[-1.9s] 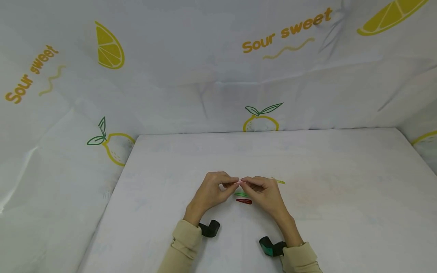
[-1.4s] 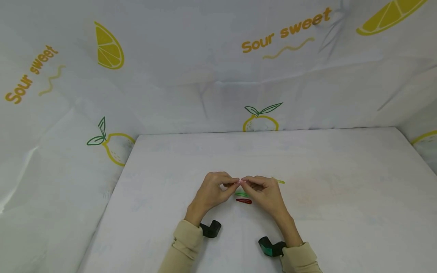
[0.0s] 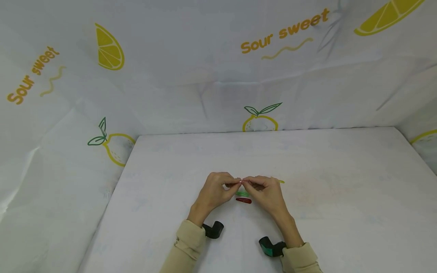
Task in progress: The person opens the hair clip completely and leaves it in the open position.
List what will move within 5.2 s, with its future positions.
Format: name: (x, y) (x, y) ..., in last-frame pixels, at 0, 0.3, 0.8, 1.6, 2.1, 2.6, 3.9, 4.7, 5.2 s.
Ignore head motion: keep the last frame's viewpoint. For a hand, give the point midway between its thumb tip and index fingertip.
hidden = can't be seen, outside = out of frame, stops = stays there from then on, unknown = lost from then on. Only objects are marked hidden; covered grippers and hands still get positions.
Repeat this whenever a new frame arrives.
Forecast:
pink snap hair clip: (242, 181) (242, 180) (243, 181) (251, 181) (261, 182) (276, 185) (280, 188) stops
left hand: (246, 184) (245, 183) (245, 183) (251, 185) (262, 185) (276, 188) (281, 189) (280, 187) (265, 177)
right hand: (247, 184) (248, 183) (251, 184) (260, 185) (272, 185) (286, 188) (291, 191) (291, 189) (279, 187)

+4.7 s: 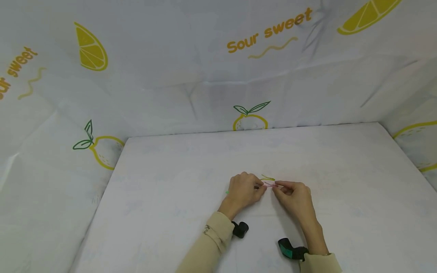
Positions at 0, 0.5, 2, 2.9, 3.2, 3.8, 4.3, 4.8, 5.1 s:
left hand: (270, 185) (255, 175) (236, 193) (236, 192) (236, 191) stops
right hand: (281, 187) (269, 185) (240, 194) (237, 192) (237, 192) (237, 191) stops

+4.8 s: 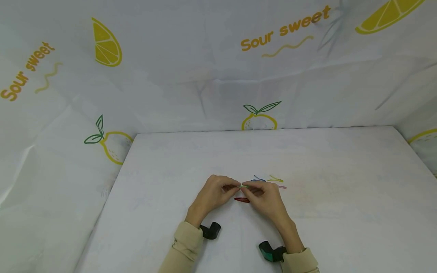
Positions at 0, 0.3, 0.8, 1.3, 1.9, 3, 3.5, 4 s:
green snap hair clip: (241, 187) (242, 187) (242, 186) (242, 185) (243, 185) (246, 183) (249, 182) (257, 187)
left hand: (246, 189) (246, 189) (246, 188) (246, 188) (247, 187) (247, 186) (250, 187) (257, 192)
right hand: (247, 190) (247, 189) (247, 189) (247, 188) (248, 187) (253, 186) (259, 187) (266, 191)

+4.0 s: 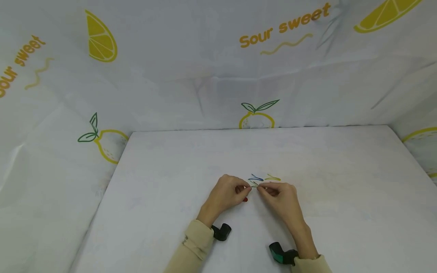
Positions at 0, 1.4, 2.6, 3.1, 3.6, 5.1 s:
green snap hair clip: (255, 186) (259, 195) hidden hidden hidden hidden
red snap hair clip: (245, 199) (245, 199) (245, 199) (239, 198) (239, 194) (239, 186)
left hand: (255, 191) (258, 198) (242, 198) (243, 200) (243, 196) (243, 189)
right hand: (264, 190) (269, 199) (245, 200) (245, 201) (245, 196) (245, 189)

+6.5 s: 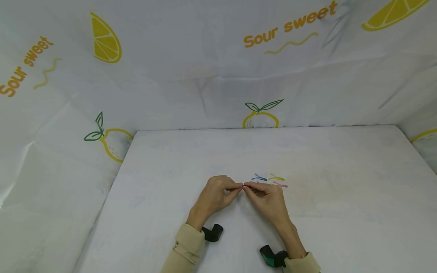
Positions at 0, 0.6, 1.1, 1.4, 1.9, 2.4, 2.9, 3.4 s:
red snap hair clip: (243, 186) (244, 186) (244, 186) (244, 185) (252, 184) (268, 186) (280, 190) (282, 193)
left hand: (248, 188) (249, 189) (248, 189) (249, 187) (255, 188) (271, 189) (281, 193) (284, 196)
right hand: (249, 188) (251, 188) (251, 187) (252, 188) (261, 187) (279, 189) (290, 193) (292, 197)

